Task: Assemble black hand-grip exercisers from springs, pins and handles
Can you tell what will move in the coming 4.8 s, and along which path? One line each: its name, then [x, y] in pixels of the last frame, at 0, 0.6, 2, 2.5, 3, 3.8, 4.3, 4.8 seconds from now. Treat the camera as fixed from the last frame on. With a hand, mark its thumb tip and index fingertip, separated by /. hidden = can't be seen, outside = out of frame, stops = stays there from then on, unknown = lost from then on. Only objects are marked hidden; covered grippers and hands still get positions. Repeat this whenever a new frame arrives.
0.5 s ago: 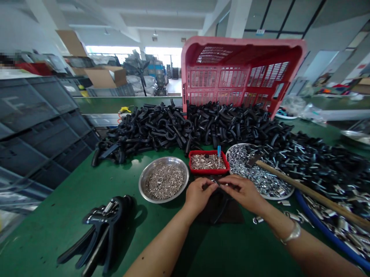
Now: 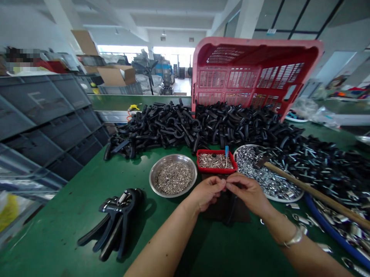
left hand: [227, 181]/[220, 187] [227, 178]/[222, 185] [221, 187]/[219, 188] [222, 187]/[220, 188] [227, 187]/[231, 183] [228, 191]/[229, 192] [228, 194]/[229, 195] [227, 194]/[229, 193]
right hand: [227, 185]/[225, 184] [230, 186]/[225, 184] [244, 187]/[244, 191] [246, 191]/[241, 192] [249, 196]/[240, 190] [249, 200]/[242, 193] [249, 195]/[241, 190] [233, 188]/[229, 189]

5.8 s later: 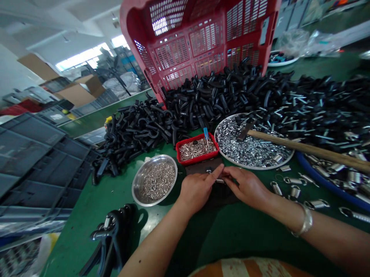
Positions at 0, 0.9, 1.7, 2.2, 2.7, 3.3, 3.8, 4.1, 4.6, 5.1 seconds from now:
black hand-grip exerciser: [219, 190] [216, 191] [216, 192] [215, 193] [216, 192] [216, 192] [217, 194] [215, 196] [209, 198] [209, 196]
left hand: [211, 182]/[221, 165] [212, 183]/[219, 165] [211, 189]/[217, 173] [210, 190]/[217, 173] [209, 187]/[209, 169] [209, 188]/[215, 172] [210, 190]/[221, 175] [208, 193]/[214, 177] [204, 192]/[204, 185] [204, 191]/[202, 185]
right hand: [227, 178]/[221, 175] [224, 183]/[221, 184] [224, 185]/[221, 188] [223, 185]/[221, 188] [223, 184]/[220, 186] [223, 185]/[220, 187] [224, 184]/[222, 187] [224, 184]/[221, 187] [217, 189]/[212, 189] [215, 185]/[211, 183]

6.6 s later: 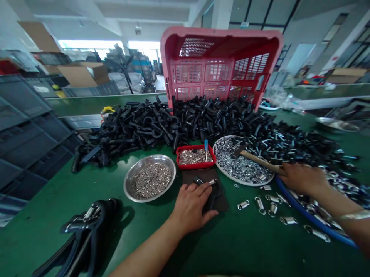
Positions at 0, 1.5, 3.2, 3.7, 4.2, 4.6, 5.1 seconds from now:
black hand-grip exerciser: [209, 195] [211, 194] [79, 241] [99, 225] [135, 197] stops
wooden-handled hammer: [277, 169] hidden hidden hidden [297, 165] stops
left hand: [218, 212]/[213, 188] [207, 206]/[211, 189] [83, 238]/[58, 229] unknown

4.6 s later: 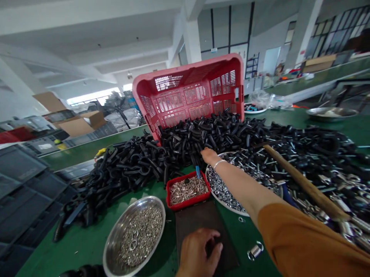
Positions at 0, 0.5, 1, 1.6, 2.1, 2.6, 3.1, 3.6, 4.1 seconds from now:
black plastic grip handle: hidden [209, 190] [219, 238] [223, 243] [243, 264] [241, 209] [248, 194] [234, 192] [224, 240]
steel coil spring: hidden hidden hidden [311, 220] [321, 275] [289, 221] [279, 206] [274, 204] [243, 222]
left hand: [218, 246]/[220, 235] [216, 217]/[203, 194] [222, 225]/[209, 206] [237, 245]/[222, 220] outside/[243, 256] [254, 214]/[247, 209] [248, 196]/[246, 193] [247, 192]/[244, 193] [226, 217]/[228, 221]
right hand: [200, 158]/[201, 154] [210, 191]/[210, 187] unknown

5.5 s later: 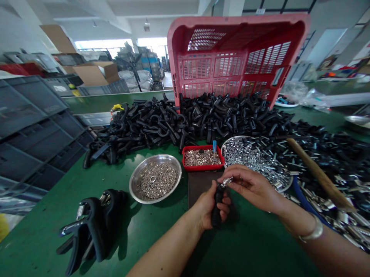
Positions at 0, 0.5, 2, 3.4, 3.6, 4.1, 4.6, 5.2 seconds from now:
black plastic grip handle: [217, 205] [221, 204] [210, 189] [212, 183] [209, 184] [216, 178] [215, 173] [204, 175]
steel coil spring: [227, 182] [231, 185] [210, 174] [209, 174] [208, 174] [208, 171] [206, 167] [202, 169]
black plastic grip lever: hidden hidden hidden hidden [249, 142] [211, 183] [215, 181] [213, 178]
left hand: [214, 179]/[225, 194] [217, 180]/[227, 200] [208, 176]/[218, 180] [206, 173]/[212, 181] [204, 172]/[212, 181] [200, 179]/[214, 188] [207, 178]/[212, 183] [210, 174]/[209, 179]
right hand: [230, 183]/[221, 180] [232, 183]/[227, 180] [218, 179]/[212, 175] unknown

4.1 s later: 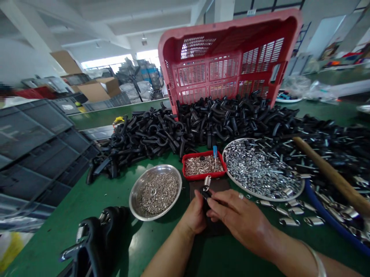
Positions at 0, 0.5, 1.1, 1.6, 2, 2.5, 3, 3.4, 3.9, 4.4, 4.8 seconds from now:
black plastic grip handle: [205, 202] [205, 195] [195, 196] [191, 196] [195, 198] [209, 205] [219, 202] [219, 202] [219, 202] [219, 202] [226, 205]
steel coil spring: [207, 182] [205, 178] [202, 179] [204, 181] [206, 179] [218, 192] [224, 196] [224, 195] [224, 196] stops
black plastic grip lever: [210, 197] [215, 193] [215, 188] [219, 189] [218, 196] [223, 202] [229, 204] [233, 200] stops
small metal pin: hidden hidden hidden hidden hidden hidden hidden hidden [206, 160] [216, 188] [216, 192]
left hand: [199, 192]/[216, 200] [206, 191]/[213, 194] [210, 185]/[210, 190] [210, 184]/[210, 190] [224, 199]/[213, 191] [219, 214]/[205, 185] [212, 181]/[206, 171] [208, 165]/[210, 165] [207, 161]/[207, 161] [218, 186]/[216, 187] [218, 187]/[215, 188]
right hand: [220, 212]/[208, 202] [219, 204]/[214, 192] [218, 185]/[220, 191] [219, 188]/[219, 190] [220, 186]/[221, 210] [224, 195]/[220, 191] [229, 202]/[227, 191] [236, 201]/[230, 192] stops

